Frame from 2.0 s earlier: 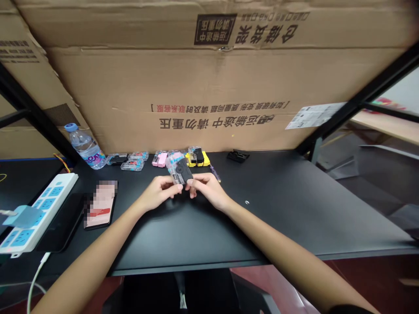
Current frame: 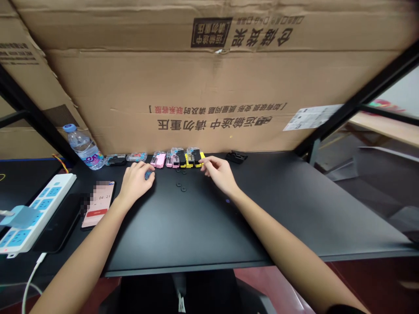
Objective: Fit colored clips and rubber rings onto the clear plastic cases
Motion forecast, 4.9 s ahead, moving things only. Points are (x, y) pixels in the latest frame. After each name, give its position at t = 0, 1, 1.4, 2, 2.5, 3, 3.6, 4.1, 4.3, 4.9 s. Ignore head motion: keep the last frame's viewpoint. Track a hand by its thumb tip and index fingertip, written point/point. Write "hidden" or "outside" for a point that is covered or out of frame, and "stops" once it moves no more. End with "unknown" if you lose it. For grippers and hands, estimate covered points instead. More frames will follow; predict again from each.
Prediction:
clear plastic case with blue and red parts: (147, 174) (161, 183) (161, 180) (157, 182) stops
black plastic clip: (234, 159) (227, 162) (204, 166) (168, 176) (169, 178) (173, 187) (169, 178) (169, 184) (169, 183) (173, 189)
left hand: (152, 172)/(153, 172) (161, 176)/(163, 179) (163, 178)/(164, 181) (169, 176)/(171, 168) (170, 179)/(172, 170) (175, 187)/(176, 182) (171, 182)/(172, 176) (166, 181)/(173, 182) (166, 181)/(172, 183) (167, 184)/(178, 187)
right hand: (203, 161)/(199, 163) (224, 164)/(224, 159) (200, 164)/(200, 157) (183, 181)/(184, 180) (180, 189)/(184, 189) (178, 186)/(182, 183) (184, 177)/(184, 177) (179, 190)/(180, 187) (180, 183)/(182, 180) (179, 187)/(179, 184)

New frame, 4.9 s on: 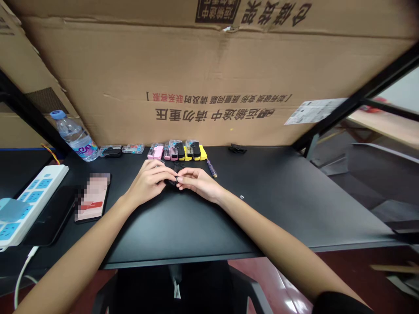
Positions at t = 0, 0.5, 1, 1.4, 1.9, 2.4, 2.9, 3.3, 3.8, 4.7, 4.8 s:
clear plastic case with blue and red parts: (155, 175) (155, 175) (155, 175) (158, 175) (160, 175) (161, 175) (165, 176) (169, 167) (172, 172) stops
black plastic clip: (172, 181) (172, 180) (173, 178) (173, 178) (176, 174) (181, 179) (184, 180) (188, 171) (183, 173) stops
left hand: (165, 176)/(176, 180) (165, 176)/(176, 179) (166, 174)/(178, 168) (168, 175)/(177, 173) (176, 175)/(175, 169) (159, 168)/(160, 172) (168, 184)/(170, 172) (172, 169)/(168, 170) (176, 171)/(175, 172) (181, 181)/(178, 170) (181, 182)/(179, 170)
right hand: (177, 180)/(178, 177) (178, 180)/(178, 178) (177, 177)/(180, 176) (178, 175)/(182, 171) (178, 179)/(175, 168) (184, 173)/(178, 167) (180, 185)/(174, 174) (189, 160)/(186, 169) (181, 168)/(181, 177) (180, 171)/(179, 181) (180, 172)/(179, 180)

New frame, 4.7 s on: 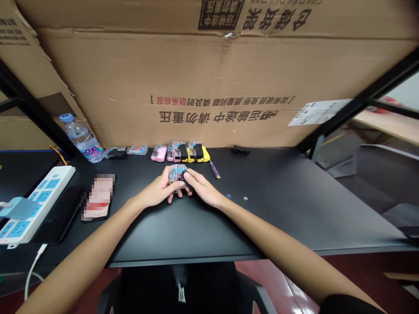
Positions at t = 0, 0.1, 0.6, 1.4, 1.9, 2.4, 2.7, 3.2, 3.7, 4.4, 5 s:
clear plastic case with blue and red parts: (176, 176) (177, 176) (177, 177) (175, 168) (177, 166) (175, 161) (176, 166) (170, 158) (175, 166) stops
black plastic clip: (185, 176) (184, 177) (184, 176) (191, 169) (184, 172) (188, 168) (183, 171) (185, 165) (183, 171) (182, 171) (184, 168)
left hand: (184, 182)/(181, 172) (185, 183)/(182, 172) (185, 183)/(184, 172) (179, 176)/(178, 171) (180, 176)/(179, 177) (174, 171)/(172, 175) (177, 176)/(176, 178) (168, 165)/(166, 169) (177, 178)/(175, 180) stops
right hand: (183, 173)/(182, 182) (183, 173)/(182, 182) (183, 172)/(181, 181) (188, 167)/(188, 172) (183, 173)/(189, 181) (187, 167)/(190, 176) (183, 174)/(189, 181) (188, 167)/(190, 173) (183, 177)/(185, 179) (184, 176)/(188, 178) (181, 175)/(184, 182)

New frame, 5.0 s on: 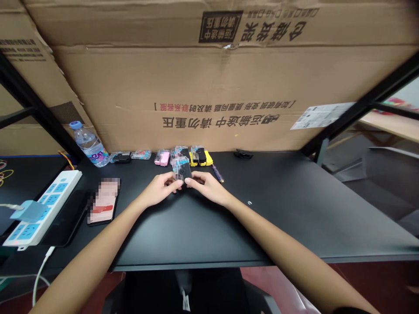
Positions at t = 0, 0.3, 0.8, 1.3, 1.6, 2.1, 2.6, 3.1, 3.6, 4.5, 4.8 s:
clear plastic case with blue and red parts: (179, 167) (163, 155) (165, 154) stops
black plastic clip: (187, 172) (168, 158) (170, 156) stops
clear plastic case with blue and red parts: (141, 154) (141, 154) (141, 154) (145, 155) (140, 155) (148, 165) (153, 185) (151, 176) stops
black plastic clip: (244, 154) (244, 154) (244, 154) (244, 154) (244, 154) (244, 159) (236, 159) (185, 177) (176, 176) (173, 180) (174, 180)
left hand: (182, 181)/(180, 185) (163, 159)/(161, 169) (165, 156)/(164, 169) (151, 161)/(152, 154) (149, 164)/(151, 155) (147, 165)/(150, 163) (156, 169)/(152, 180) (188, 185)/(186, 170) (180, 183)/(179, 170) (176, 178)/(174, 174) (176, 178)/(175, 174)
right hand: (184, 179)/(187, 186) (183, 182)/(182, 186) (181, 184)/(182, 192) (189, 177)/(188, 182) (237, 152)/(236, 144) (241, 159)/(241, 152) (236, 150)/(236, 150) (187, 171)/(181, 169) (193, 176)/(185, 171) (187, 187)/(184, 186) (187, 189)/(183, 185)

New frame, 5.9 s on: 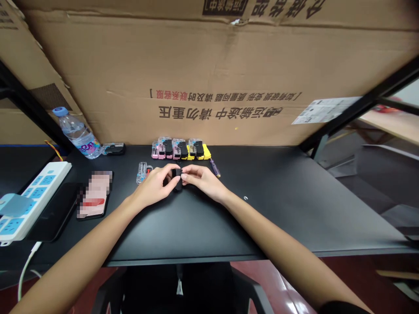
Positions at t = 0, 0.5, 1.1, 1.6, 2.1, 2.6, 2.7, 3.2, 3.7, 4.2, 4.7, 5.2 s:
black plastic clip: (177, 179) (177, 178) (177, 179) (177, 179) (178, 176) (167, 171) (168, 172) (169, 170) (170, 175) (177, 180) stops
left hand: (178, 177)/(180, 171) (176, 178)/(180, 166) (176, 178)/(179, 164) (177, 180)/(182, 165) (175, 176)/(179, 162) (165, 172)/(172, 167) (165, 173)/(173, 167) (170, 173)/(174, 167) (167, 173)/(173, 170) (167, 175)/(177, 180) stops
right hand: (180, 177)/(181, 173) (177, 178)/(180, 176) (178, 178)/(179, 171) (180, 179)/(185, 165) (182, 172)/(184, 167) (182, 176)/(175, 173) (183, 176)/(178, 175) (185, 178)/(182, 174) (185, 179)/(189, 178) (180, 179)/(180, 177) (180, 180)/(184, 173) (182, 180)/(189, 171)

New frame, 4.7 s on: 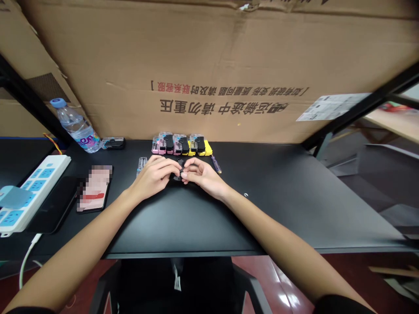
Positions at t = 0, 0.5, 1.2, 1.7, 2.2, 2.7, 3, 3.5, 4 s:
clear plastic case with blue and red parts: (142, 164) (142, 164) (159, 170) (168, 173) (170, 174) (170, 172) (171, 169) (173, 169) (174, 168)
black plastic clip: (177, 175) (178, 177) (183, 164) (188, 168) (189, 167) (187, 168) (189, 172) (184, 168) (185, 167)
left hand: (169, 170)/(179, 176) (169, 171)/(179, 177) (173, 167)/(177, 156) (164, 164)/(166, 168) (174, 185)/(173, 174) (173, 179)/(175, 170) (176, 171)/(177, 164) (174, 167)/(177, 155) (175, 165)/(177, 156)
right hand: (181, 176)/(186, 168) (184, 176)/(190, 167) (185, 168)/(186, 162) (187, 169)/(185, 163) (189, 167)/(186, 159) (187, 171)/(183, 161) (189, 177)/(179, 166) (182, 173)/(177, 162) (187, 165)/(179, 160)

